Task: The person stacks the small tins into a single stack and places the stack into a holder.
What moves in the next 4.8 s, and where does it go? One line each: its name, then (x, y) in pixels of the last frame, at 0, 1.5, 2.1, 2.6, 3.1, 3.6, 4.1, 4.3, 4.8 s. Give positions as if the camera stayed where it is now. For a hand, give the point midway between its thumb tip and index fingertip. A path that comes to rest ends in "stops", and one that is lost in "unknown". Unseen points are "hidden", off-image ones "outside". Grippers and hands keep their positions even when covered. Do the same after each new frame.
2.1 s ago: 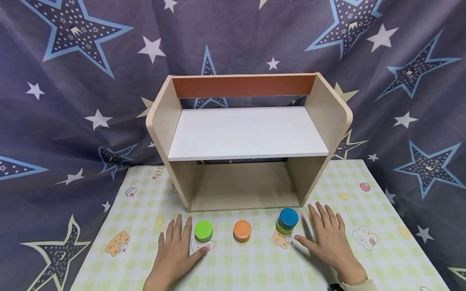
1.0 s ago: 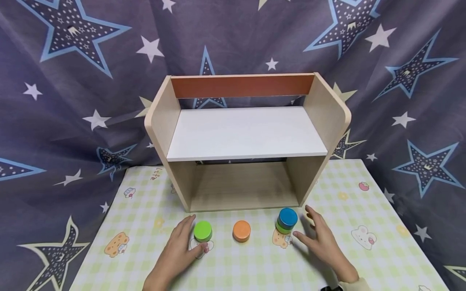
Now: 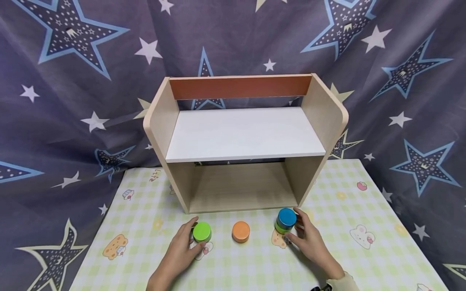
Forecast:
green tin: (202, 232) (204, 231) (208, 229) (212, 226) (219, 222) (229, 220) (238, 219) (242, 218) (251, 216)
left hand: (196, 228) (197, 226) (202, 224) (205, 222) (212, 218) (223, 215) (232, 214) (236, 213) (245, 212)

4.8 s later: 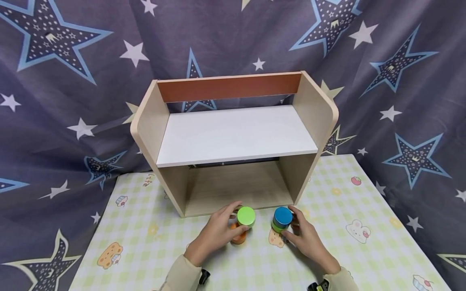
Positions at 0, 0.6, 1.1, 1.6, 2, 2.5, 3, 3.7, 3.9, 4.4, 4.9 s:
green tin: (246, 217) (257, 214) (267, 211) (277, 210) (282, 211) stops
left hand: (240, 213) (251, 210) (260, 207) (271, 205) (276, 206) (278, 207) (279, 208) (259, 206) (250, 208) (233, 215) (229, 221)

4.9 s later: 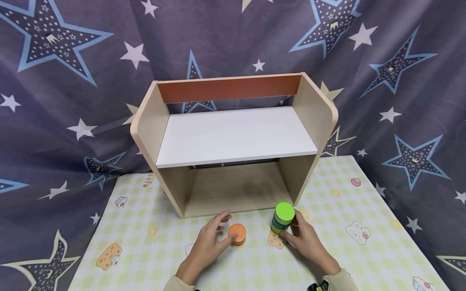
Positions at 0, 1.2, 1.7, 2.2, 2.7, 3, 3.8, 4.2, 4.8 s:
orange tin: (237, 234) (238, 234) (238, 234) (239, 234) (238, 232) (238, 229) (243, 223) (247, 221) (254, 215)
left hand: (229, 222) (230, 229) (232, 230) (232, 229) (232, 225) (233, 223) (236, 217) (241, 215) (248, 210)

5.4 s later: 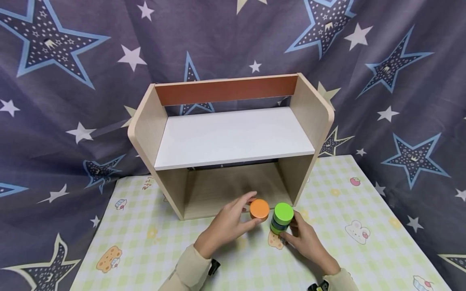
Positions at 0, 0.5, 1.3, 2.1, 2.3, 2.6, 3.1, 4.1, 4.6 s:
orange tin: (259, 210) (264, 207) (274, 205) (285, 205) stops
left hand: (253, 205) (258, 202) (268, 200) (279, 201) (280, 201) (280, 202) (271, 203) (264, 212) (265, 214)

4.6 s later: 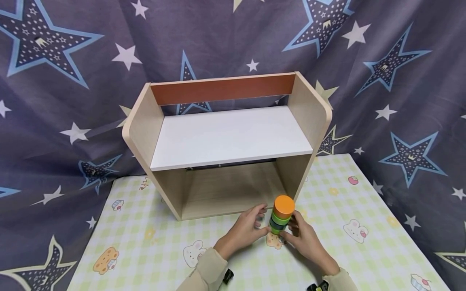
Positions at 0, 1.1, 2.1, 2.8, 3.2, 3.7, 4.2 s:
green tin: (281, 217) (281, 217) (278, 218) (267, 221) (259, 224) (249, 226) (243, 227)
orange tin: (284, 206) (284, 206) (280, 207) (269, 210) (260, 212) (250, 213) (243, 214)
blue tin: (278, 224) (278, 224) (275, 226) (265, 229) (257, 232) (248, 234) (242, 235)
green tin: hidden (276, 231) (274, 233) (264, 236) (256, 238) (248, 240) (242, 241)
left hand: (263, 214) (268, 218) (266, 220) (256, 223) (248, 224) (240, 227) (234, 227)

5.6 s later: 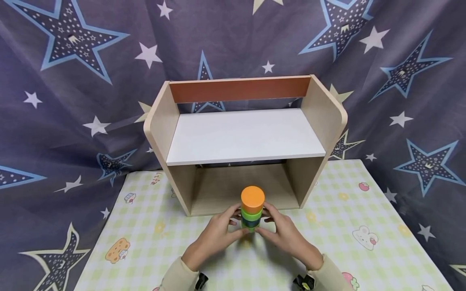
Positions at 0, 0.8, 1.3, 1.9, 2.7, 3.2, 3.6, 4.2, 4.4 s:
green tin: (252, 213) (252, 203) (252, 195) (252, 183) (251, 170) (251, 159) (250, 150) (251, 140) (251, 137)
orange tin: (253, 199) (253, 188) (253, 178) (252, 165) (251, 150) (251, 137) (250, 127) (252, 117) (251, 114)
blue tin: (250, 222) (251, 214) (252, 205) (251, 195) (251, 183) (251, 173) (250, 164) (251, 155) (251, 152)
green tin: (250, 230) (251, 221) (252, 214) (251, 205) (250, 193) (252, 184) (250, 177) (251, 167) (251, 165)
left hand: (242, 214) (241, 208) (241, 201) (240, 193) (239, 181) (239, 171) (237, 165) (237, 156) (237, 153)
right hand: (250, 215) (251, 207) (253, 200) (253, 191) (253, 180) (254, 170) (254, 163) (254, 154) (253, 151)

